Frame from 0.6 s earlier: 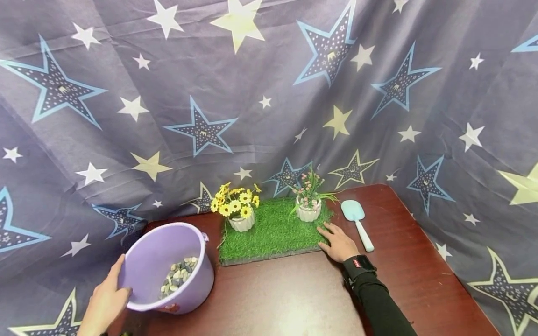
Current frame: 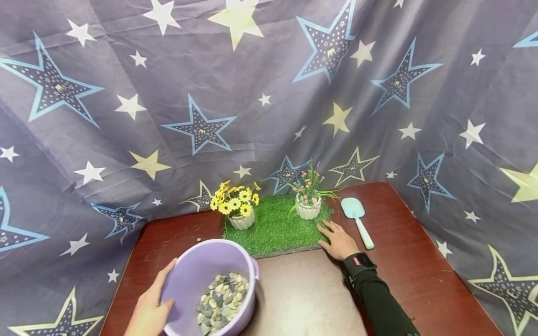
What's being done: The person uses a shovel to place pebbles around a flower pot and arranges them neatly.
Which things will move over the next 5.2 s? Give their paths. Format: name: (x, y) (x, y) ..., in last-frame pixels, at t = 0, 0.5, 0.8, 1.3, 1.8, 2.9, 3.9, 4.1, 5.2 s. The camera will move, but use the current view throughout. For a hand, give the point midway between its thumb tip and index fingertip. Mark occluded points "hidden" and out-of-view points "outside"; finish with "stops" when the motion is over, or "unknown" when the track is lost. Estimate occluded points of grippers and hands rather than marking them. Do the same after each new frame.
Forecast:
purple plastic bucket: (210, 290) (282, 274) (291, 271) stops
small light blue shovel: (357, 219) (357, 219) (357, 219) (357, 219) (352, 212) (352, 188) (295, 256) (294, 258) (292, 270)
left hand: (166, 278) (235, 254) (244, 251) stops
right hand: (309, 233) (308, 233) (308, 234) (308, 233) (343, 211) (348, 196) (292, 244) (285, 243) (287, 257)

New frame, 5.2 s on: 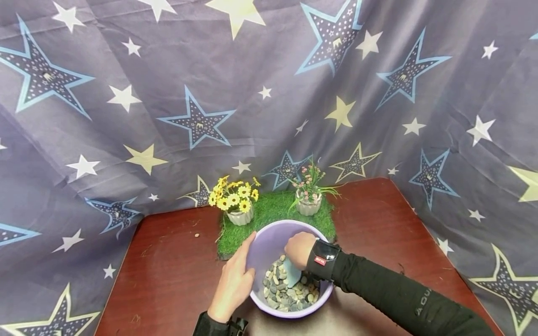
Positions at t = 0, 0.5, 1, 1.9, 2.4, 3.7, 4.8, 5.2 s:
small light blue shovel: (293, 269) (287, 270) (286, 270) (276, 269) (278, 261) (309, 227) (347, 219) (339, 220)
scoopful of pebbles: hidden hidden hidden (264, 277) (262, 269) (288, 228) (332, 216) (327, 217)
right hand: (287, 255) (287, 259) (288, 261) (278, 267) (281, 259) (313, 229) (345, 226) (337, 225)

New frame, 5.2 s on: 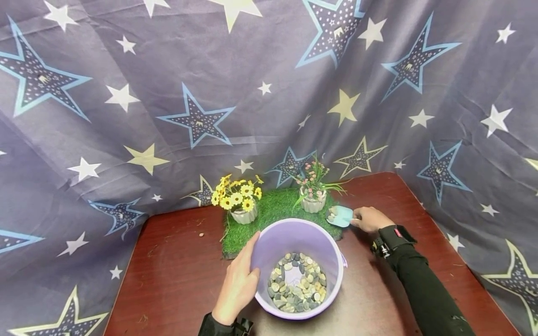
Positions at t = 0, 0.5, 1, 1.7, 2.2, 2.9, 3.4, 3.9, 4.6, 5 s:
purple plastic bucket: (297, 269) (297, 269) (297, 270) (296, 270) (296, 269) (296, 269) (283, 271) (276, 273) stops
small light blue shovel: (345, 217) (344, 214) (344, 214) (345, 216) (347, 220) (339, 225) (333, 225) (328, 223) (324, 219) (328, 222)
scoopful of pebbles: (332, 215) (333, 212) (334, 212) (334, 213) (334, 217) (327, 222) (323, 221) (320, 220) (315, 218) (314, 217)
left hand: (247, 247) (247, 248) (248, 248) (248, 248) (247, 247) (247, 247) (236, 249) (229, 253) stops
right hand: (342, 222) (340, 218) (343, 216) (344, 217) (346, 225) (337, 229) (332, 227) (325, 221) (324, 220) (328, 222)

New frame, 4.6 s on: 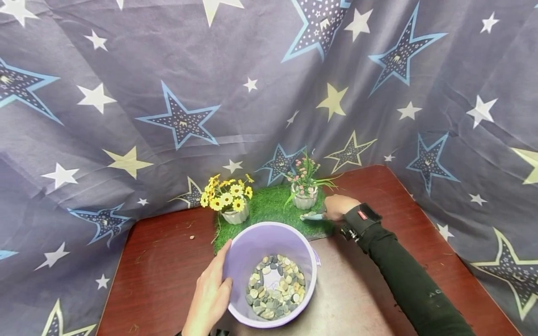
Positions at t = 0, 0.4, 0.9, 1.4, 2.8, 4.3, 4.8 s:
purple plastic bucket: (270, 274) (270, 275) (269, 276) (282, 272) stops
small light blue shovel: (316, 217) (321, 219) (332, 207) (309, 226) (293, 273) (275, 285) (275, 282)
left hand: (219, 257) (220, 257) (220, 257) (231, 254) stops
right hand: (316, 217) (320, 219) (331, 213) (313, 232) (288, 256) (276, 276) (279, 271)

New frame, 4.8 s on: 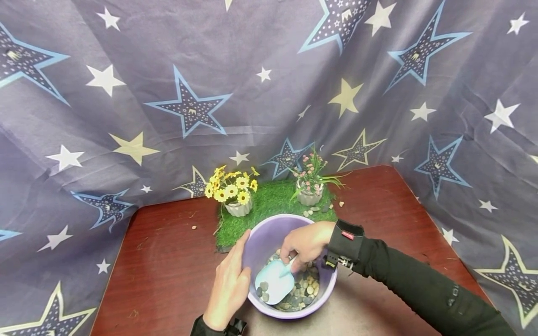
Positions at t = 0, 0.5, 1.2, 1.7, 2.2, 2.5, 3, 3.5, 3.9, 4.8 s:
purple plastic bucket: (289, 267) (290, 267) (256, 275) (233, 279) stops
small light blue shovel: (279, 278) (284, 264) (330, 201) (326, 225) (305, 227) (304, 224) (304, 220) (302, 219) (300, 220) (298, 216)
scoopful of pebbles: (263, 291) (265, 275) (308, 201) (307, 221) (292, 219) (293, 216) (296, 213) (296, 212) (295, 213) hidden
left hand: (238, 247) (237, 247) (205, 259) (183, 267) stops
right hand: (284, 267) (292, 256) (335, 208) (329, 230) (304, 235) (300, 233) (299, 227) (298, 227) (296, 228) (288, 221)

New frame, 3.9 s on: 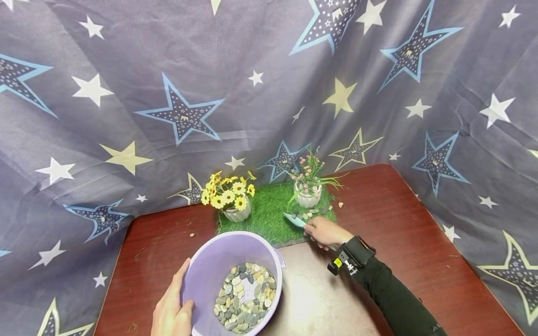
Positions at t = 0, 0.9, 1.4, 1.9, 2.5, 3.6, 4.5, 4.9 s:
purple plastic bucket: (232, 285) (232, 284) (231, 285) (232, 283) (239, 281) (268, 278) stops
small light blue shovel: (299, 223) (296, 219) (306, 216) (325, 213) (270, 258) (273, 259) (271, 269) (264, 268)
left hand: (181, 278) (180, 280) (180, 278) (181, 279) (187, 271) (229, 258) stops
right hand: (295, 231) (287, 224) (294, 220) (316, 223) (281, 259) (279, 255) (278, 266) (270, 269)

